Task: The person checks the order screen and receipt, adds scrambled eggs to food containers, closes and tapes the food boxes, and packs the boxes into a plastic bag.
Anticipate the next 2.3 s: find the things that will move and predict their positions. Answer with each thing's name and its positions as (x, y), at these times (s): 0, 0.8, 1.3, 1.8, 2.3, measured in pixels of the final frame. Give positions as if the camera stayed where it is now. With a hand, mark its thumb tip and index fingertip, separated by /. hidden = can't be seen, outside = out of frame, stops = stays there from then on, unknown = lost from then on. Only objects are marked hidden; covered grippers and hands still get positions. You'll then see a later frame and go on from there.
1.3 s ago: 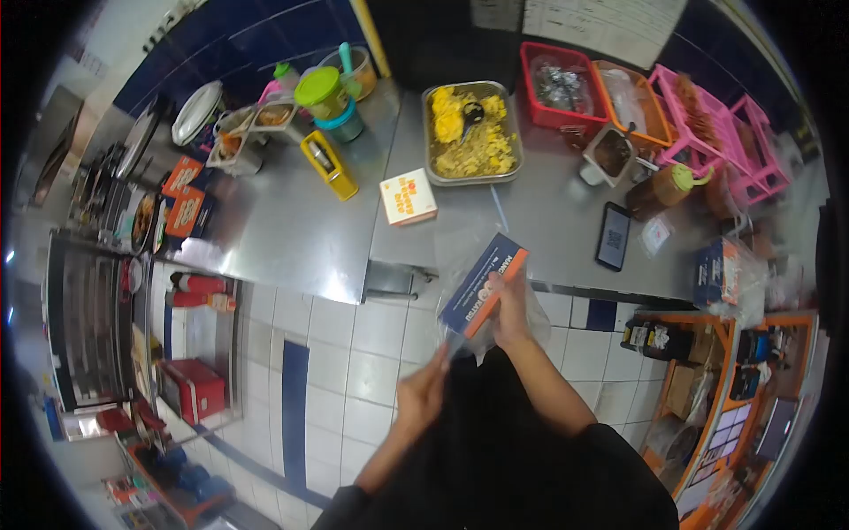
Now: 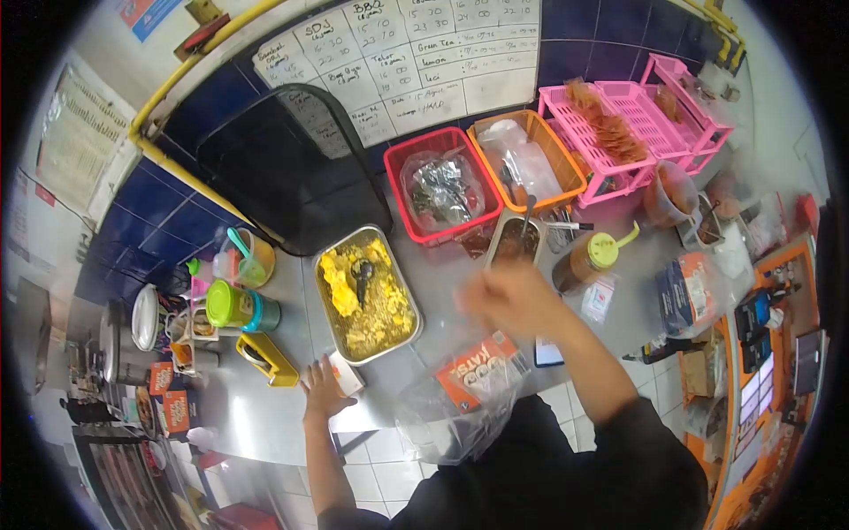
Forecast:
clear plastic bag: (458, 404) (458, 404) (471, 390) (470, 383) (446, 397)
small white and yellow food box: (344, 375) (424, 406) (447, 389) (486, 372) (484, 377)
black plastic spoon: hidden (474, 157) (501, 356) (571, 336) (443, 426)
left hand: (354, 404)/(322, 356) (414, 432)/(430, 399) (451, 413)/(442, 374) (492, 398)/(479, 356) (432, 465)/(420, 459)
right hand: (465, 302)/(470, 309) (472, 181)/(481, 174) (501, 365)/(505, 355) (545, 350)/(542, 346) (463, 426)/(457, 421)

